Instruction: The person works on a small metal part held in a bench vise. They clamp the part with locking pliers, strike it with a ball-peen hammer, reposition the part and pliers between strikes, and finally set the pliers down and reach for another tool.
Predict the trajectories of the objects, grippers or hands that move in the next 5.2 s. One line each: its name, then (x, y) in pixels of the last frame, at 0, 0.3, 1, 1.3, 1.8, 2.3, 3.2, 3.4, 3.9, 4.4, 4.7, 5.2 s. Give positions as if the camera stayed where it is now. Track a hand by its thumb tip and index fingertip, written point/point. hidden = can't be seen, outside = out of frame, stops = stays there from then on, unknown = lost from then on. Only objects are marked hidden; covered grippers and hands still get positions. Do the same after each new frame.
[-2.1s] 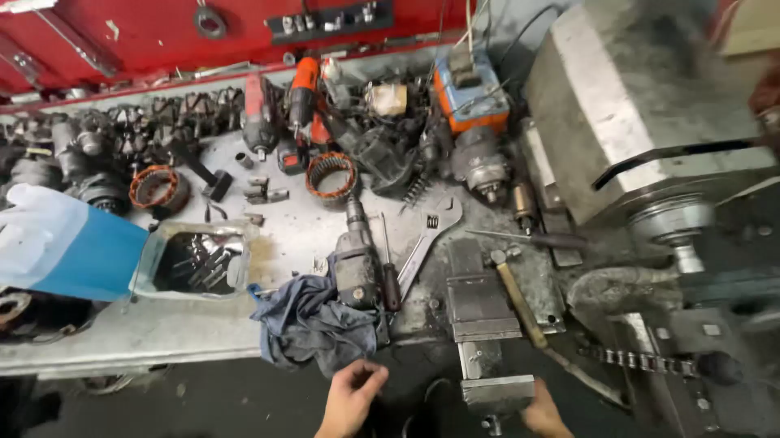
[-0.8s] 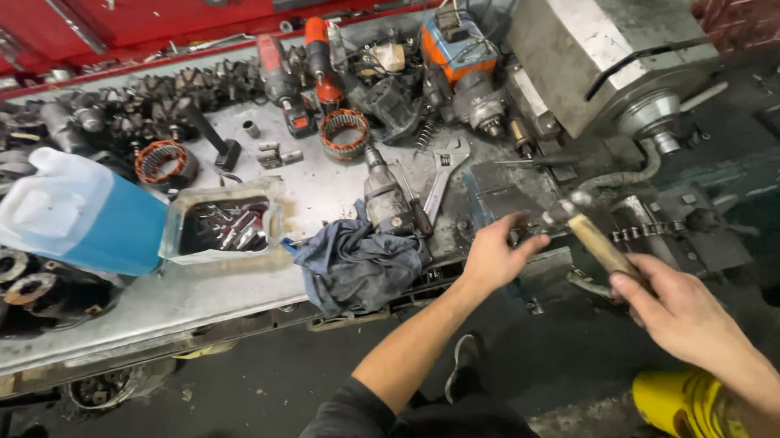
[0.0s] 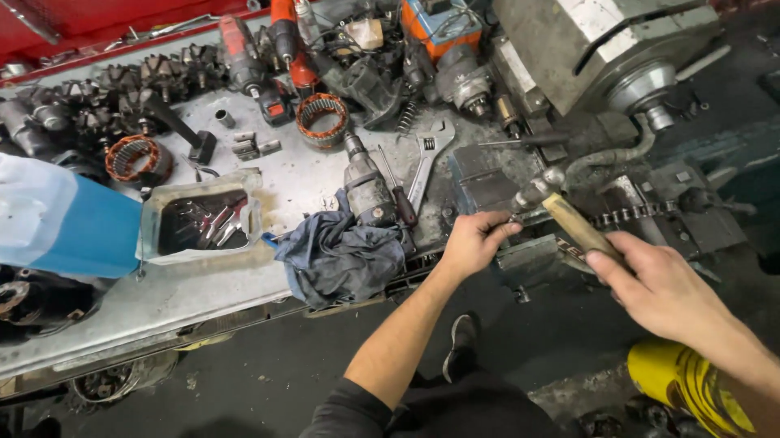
ball-peen hammer with wooden handle: (575, 225) (572, 225) (581, 223) (557, 236) (589, 223) (573, 225) (592, 219) (577, 234) (611, 210) (662, 274) (575, 330) (557, 330)
left hand: (517, 229)/(511, 217) (516, 225)/(510, 213) (507, 227)/(510, 220) (508, 228)/(510, 221) (508, 228)/(508, 218) (509, 227)/(511, 219) (509, 226)/(509, 217) (511, 227)/(510, 218) (511, 228)/(513, 220) (510, 226)/(513, 215) (457, 228)/(456, 221) (369, 337)/(371, 334)
right hand: (587, 255)/(604, 259) (580, 255)/(595, 262) (586, 255)/(604, 260) (571, 262)/(594, 262) (583, 259)/(613, 264) (586, 256)/(609, 248) (581, 254)/(608, 249) (592, 268)/(614, 272) (596, 252)/(620, 256) (644, 313)/(658, 308) (561, 346)/(565, 347) (543, 342)/(547, 345)

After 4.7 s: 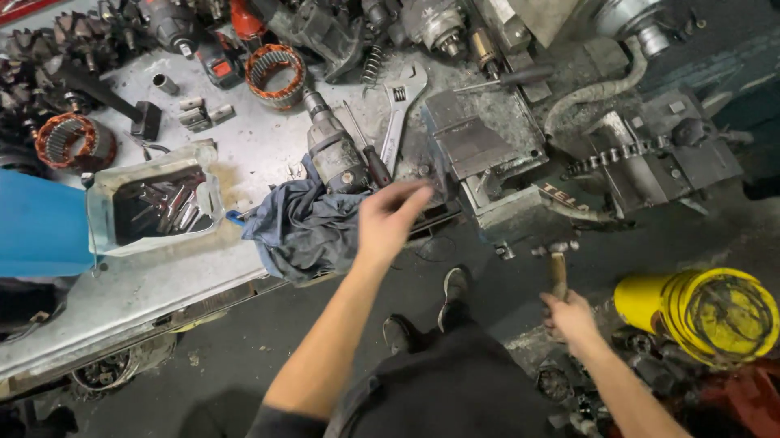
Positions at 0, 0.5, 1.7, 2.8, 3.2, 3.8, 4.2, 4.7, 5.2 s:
ball-peen hammer with wooden handle: (558, 275) (540, 278) (618, 190) (618, 172) (619, 243) (587, 218) (551, 188) (532, 202) (712, 89)
small metal part: (484, 184) (484, 184) (484, 184) (484, 184) (483, 182) (482, 179) (480, 179) (476, 177) (448, 197)
left hand: (425, 195)/(424, 186) (349, 317)/(352, 312) (312, 404)/(313, 405) (344, 359)/(340, 357) (485, 195)/(477, 169) (483, 191)/(484, 181) (478, 193)/(480, 183) (477, 193)/(473, 179) (292, 344)/(321, 319)
right hand: (544, 296)/(548, 296) (527, 293)/(531, 295) (611, 242)/(629, 233) (595, 235)/(616, 221) (609, 295)/(624, 285) (579, 257)/(599, 253) (547, 224)/(577, 218) (543, 232)/(573, 228) (641, 198)/(656, 196)

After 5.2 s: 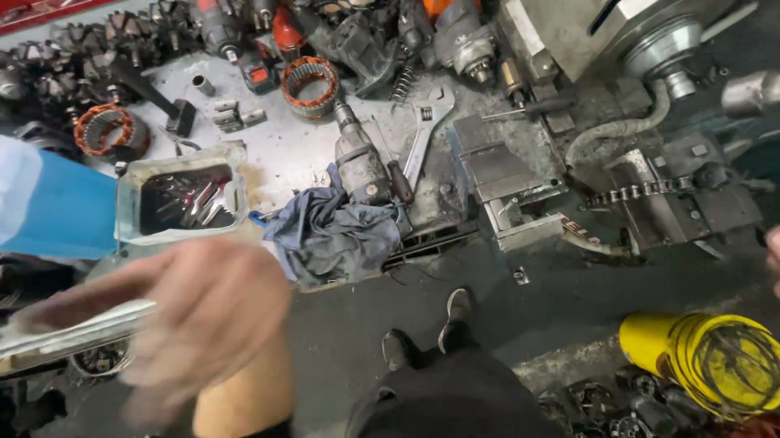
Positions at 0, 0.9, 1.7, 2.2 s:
ball-peen hammer with wooden handle: (765, 134) (588, 205) (611, 167) (540, 146)
left hand: (346, 328)/(366, 310) (513, 214)/(507, 206) (506, 219)/(494, 196) (416, 263)/(402, 264)
right hand: (682, 233)/(696, 234) (588, 252)/(623, 257) (606, 207)/(641, 208) (545, 174)/(562, 161)

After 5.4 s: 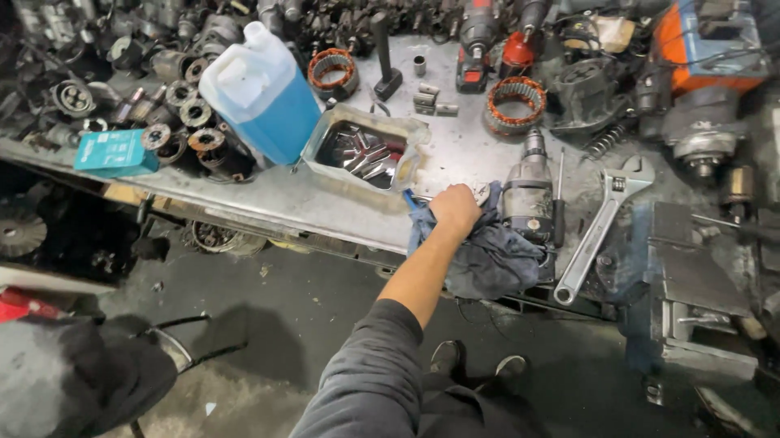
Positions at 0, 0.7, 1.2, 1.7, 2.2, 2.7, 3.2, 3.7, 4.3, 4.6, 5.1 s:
silver locking pliers: (473, 196) (468, 122) (606, 291) (730, 384) (747, 376) (764, 384) (778, 384) outside outside outside (767, 380)
left hand: (472, 200)/(460, 197) (478, 113)/(456, 113) (618, 262)/(617, 259) outside/(759, 363) (776, 340)/(770, 366) (778, 346)/(769, 377) outside/(770, 375) outside outside outside outside

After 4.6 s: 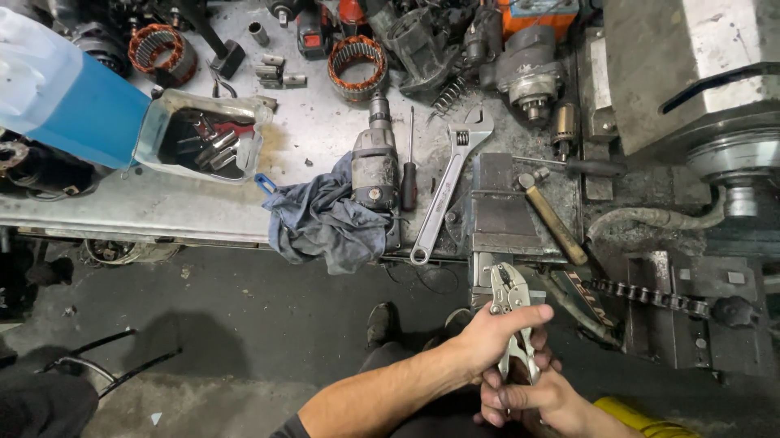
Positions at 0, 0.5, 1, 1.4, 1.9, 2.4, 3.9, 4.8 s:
silver locking pliers: (516, 324) (513, 320) (502, 322) (477, 319) (445, 309) (455, 312) (447, 251) (501, 305)
left hand: (547, 311)/(535, 340) (531, 297)/(528, 327) (542, 336)/(529, 359) (504, 354)/(486, 363) (456, 350)/(434, 346) (442, 308)/(452, 317) (392, 279)/(389, 268) (527, 357)/(518, 341)
right hand: (496, 395)/(493, 386) (499, 385)/(504, 396) (481, 377)/(497, 385) (434, 362)/(436, 362) (392, 330)/(399, 338) (435, 343)/(429, 331) (439, 225)/(433, 245) (464, 319)/(486, 322)

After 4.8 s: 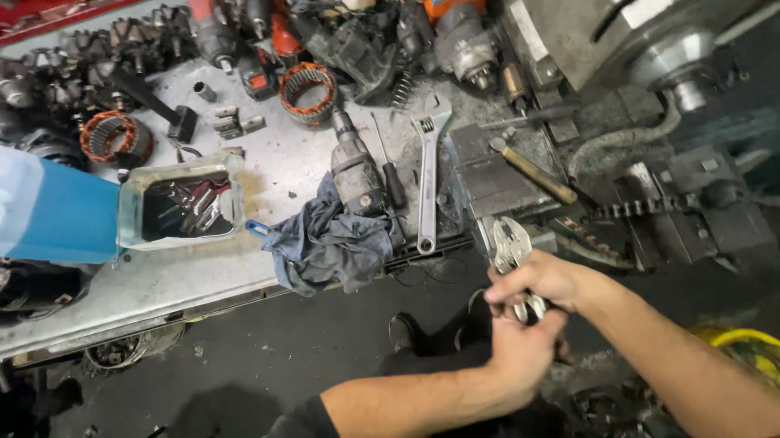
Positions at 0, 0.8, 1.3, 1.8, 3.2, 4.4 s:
silver locking pliers: (520, 273) (525, 281) (464, 266) (460, 257) (465, 208) (478, 213)
left hand: (562, 311)/(549, 300) (581, 349)/(573, 348) (431, 338)/(426, 313) (434, 302)/(432, 265) (428, 196)/(443, 186) (429, 177)/(426, 149)
right hand: (493, 297)/(513, 293) (503, 278)/(509, 291) (466, 242)/(456, 258) (501, 267)/(506, 253) (555, 199)/(474, 188) (468, 219)/(470, 206)

